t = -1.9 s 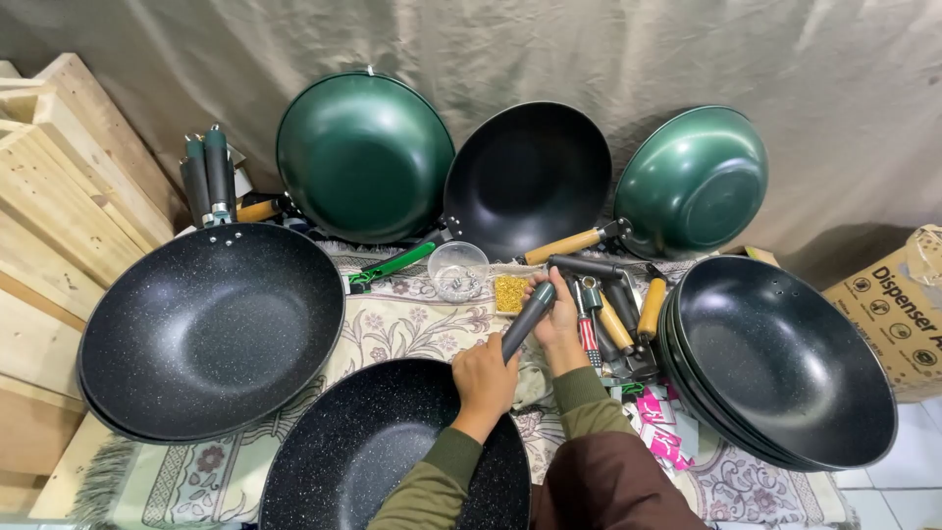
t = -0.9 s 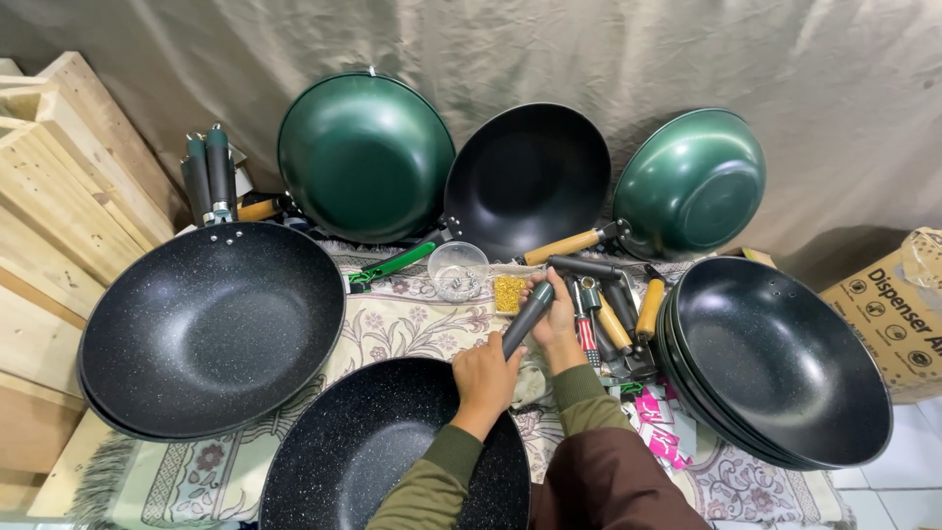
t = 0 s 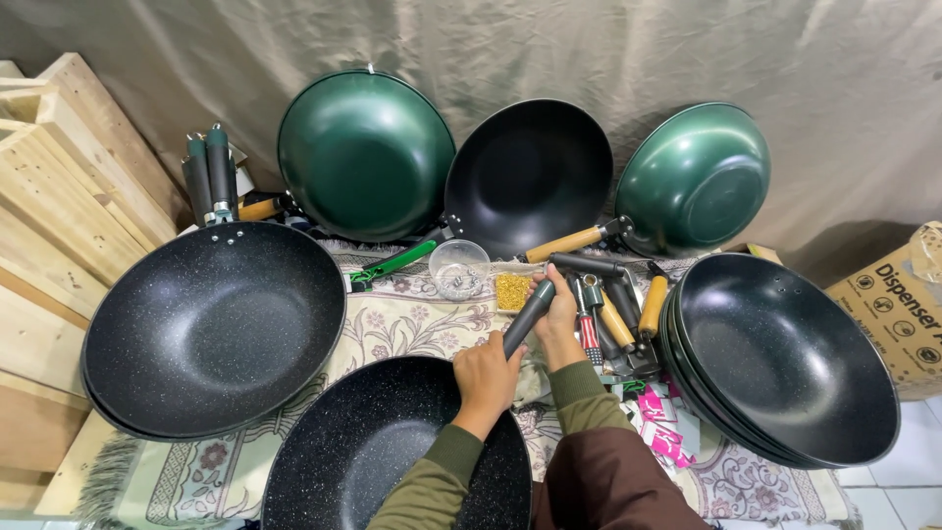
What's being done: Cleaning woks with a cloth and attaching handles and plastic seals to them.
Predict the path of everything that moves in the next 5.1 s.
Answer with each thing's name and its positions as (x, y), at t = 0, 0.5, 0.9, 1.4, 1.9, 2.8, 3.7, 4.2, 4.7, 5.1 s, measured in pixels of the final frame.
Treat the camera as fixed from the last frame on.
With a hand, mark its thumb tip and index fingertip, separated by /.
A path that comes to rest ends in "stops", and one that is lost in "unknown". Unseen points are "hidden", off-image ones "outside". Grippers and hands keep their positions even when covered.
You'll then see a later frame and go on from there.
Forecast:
black speckled wok with grey handle: (396, 461) (396, 462) (396, 464) (398, 463) (397, 462) (397, 464) (397, 459) (413, 449) stops
left hand: (526, 350)/(502, 351) (526, 350)/(501, 352) (524, 349)/(501, 353) (527, 349)/(504, 353) (528, 349)/(505, 352) (534, 351)/(511, 350) (538, 350)/(516, 351) (555, 344)/(528, 336) (511, 313)/(507, 313) (516, 306)/(514, 297)
right hand: (554, 263)/(540, 277) (550, 264)/(543, 276) (552, 264)/(532, 272) (555, 264)/(547, 274) (551, 262)/(550, 271) (564, 271)/(544, 277) (558, 277)/(556, 297) (559, 260)/(560, 254) (521, 289)/(523, 295) (528, 290)/(530, 289)

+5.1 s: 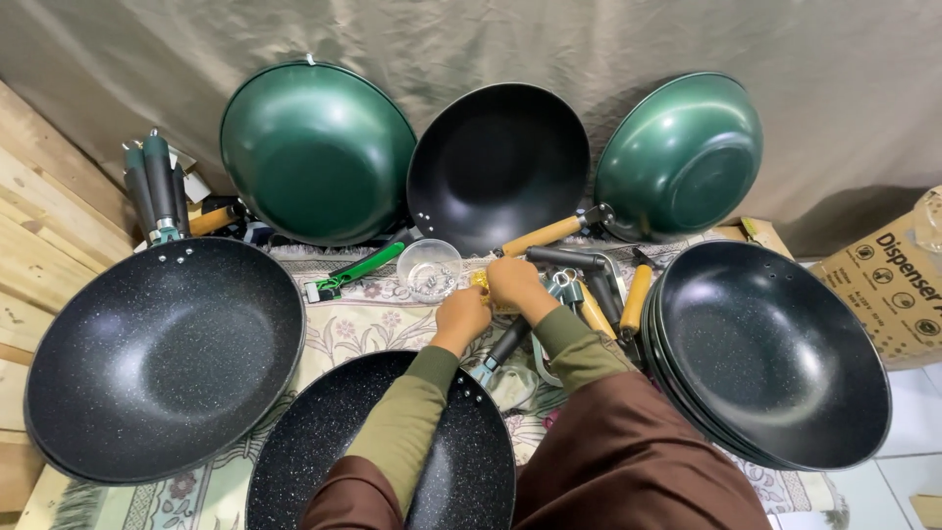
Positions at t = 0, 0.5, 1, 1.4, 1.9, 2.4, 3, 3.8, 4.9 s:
thin clear plastic seal string: hidden (493, 269) (495, 260) (491, 260) (493, 263) (492, 262) (487, 268) (518, 304) (572, 328)
left hand: (484, 306)/(483, 295) (489, 282)/(490, 286) (491, 273)/(494, 271) (486, 268)/(487, 267) (483, 270)/(483, 268) (481, 269)/(487, 270) (455, 273)/(466, 272) (507, 298)/(512, 306) (535, 318)/(546, 327)
right hand: (498, 288)/(501, 286) (502, 265)/(505, 259) (505, 263)/(506, 261) (503, 268)/(505, 265) (509, 275)/(511, 270) (504, 266)/(503, 257) (508, 254)/(510, 251) (525, 322)/(520, 294) (614, 329)/(602, 315)

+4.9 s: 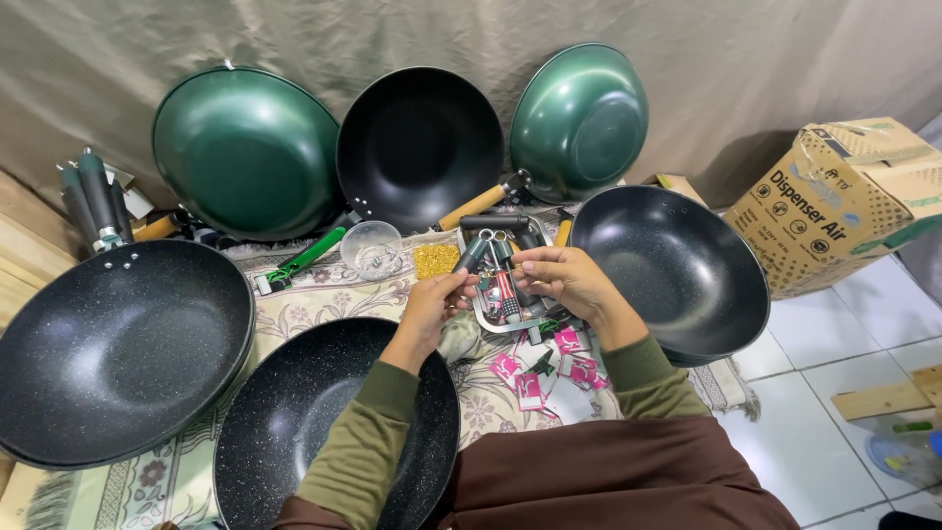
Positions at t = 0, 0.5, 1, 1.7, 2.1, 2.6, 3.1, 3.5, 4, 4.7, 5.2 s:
thin clear plastic seal string: (495, 272) (484, 271) (439, 251) hidden hidden (426, 243) (430, 233) (458, 239) (490, 266) hidden hidden
left hand: (462, 269)/(475, 278) (460, 272)/(471, 278) (427, 261)/(429, 269) (420, 282)/(420, 277) (422, 289)/(419, 282) (424, 264)/(416, 250) (432, 242)/(439, 244) (437, 244)/(439, 246) (496, 276)/(498, 278) (530, 338)/(529, 322) (537, 320)/(534, 318)
right hand: (527, 265)/(517, 257) (510, 263)/(501, 252) (449, 247)/(445, 235) (427, 245)/(431, 245) (429, 246)/(434, 253) (430, 246)/(432, 243) (442, 225)/(440, 223) (475, 226)/(476, 224) (498, 282)/(489, 259) (544, 308)/(543, 308) (549, 316)/(552, 319)

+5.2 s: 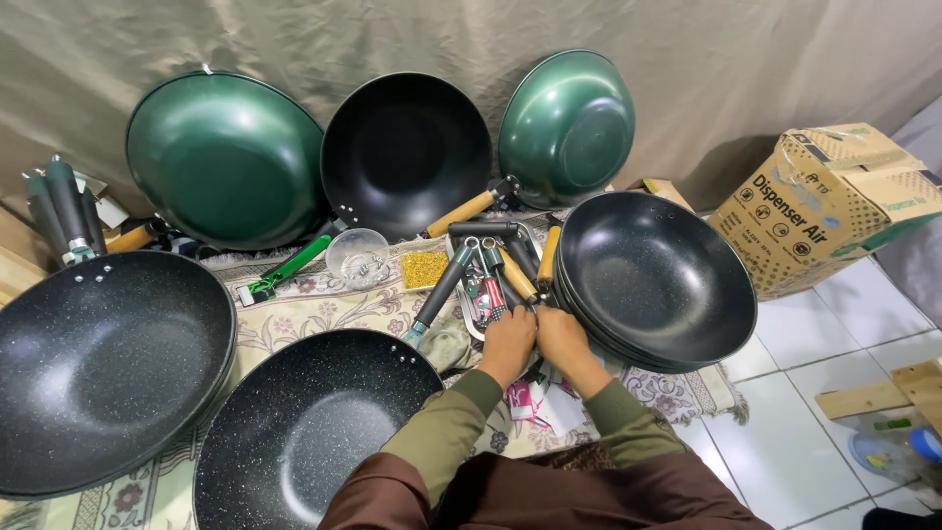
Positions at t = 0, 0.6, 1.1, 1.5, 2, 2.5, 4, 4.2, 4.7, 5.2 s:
thin clear plastic seal string: hidden hidden (472, 282) (446, 284) (437, 287) (438, 287) (433, 291) (433, 291) (434, 289) (432, 301)
small green and black label tag: hidden hidden (461, 302) (440, 305) (438, 305) (441, 307) (439, 307) (438, 306) (443, 304) (442, 313)
left hand: (527, 326)/(524, 324) (514, 326)/(506, 331) (459, 313)/(452, 313) (439, 302)/(434, 294) (439, 303)/(433, 294) (440, 305)/(433, 292) (432, 295)/(436, 297) (432, 294)/(440, 296) (435, 295)/(445, 298) (431, 301)/(436, 304)
right hand: (540, 321)/(542, 324) (530, 308)/(533, 306) (480, 279)/(481, 278) (451, 281)/(450, 279) (442, 291)/(438, 284) (444, 288)/(442, 281) (436, 293)/(437, 288) (437, 293)/(437, 288) (441, 291)/(439, 287) (439, 300)/(438, 296)

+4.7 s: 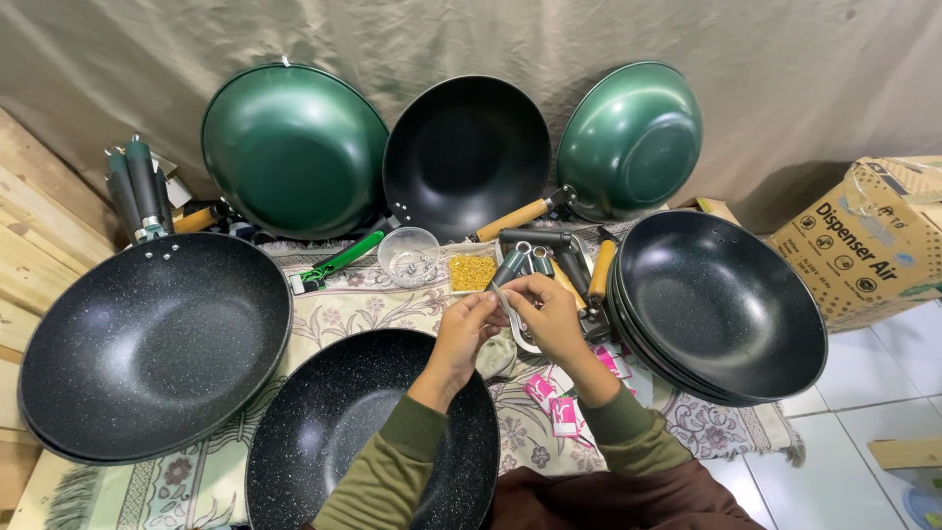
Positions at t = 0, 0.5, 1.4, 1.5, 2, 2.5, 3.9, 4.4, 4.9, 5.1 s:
thin clear plastic seal string: (496, 290) (492, 302) (494, 295) (495, 295) (496, 295) (501, 304) (511, 265) stops
small green and black label tag: (503, 306) (501, 315) (506, 309) (507, 309) (496, 306) (505, 326) (519, 293) hidden hidden hidden
left hand: (496, 296)/(504, 300) (492, 302)/(495, 305) (475, 301)/(474, 300) (474, 298)/(473, 298) (469, 293)/(467, 295) (500, 307)/(499, 309) (481, 329)/(464, 307) (515, 270)/(507, 257) stops
right hand: (504, 293)/(502, 288) (500, 302)/(499, 298) (515, 297)/(516, 290) (515, 298)/(516, 290) (515, 299)/(514, 287) (503, 311)/(504, 301) (512, 261)/(508, 257) stops

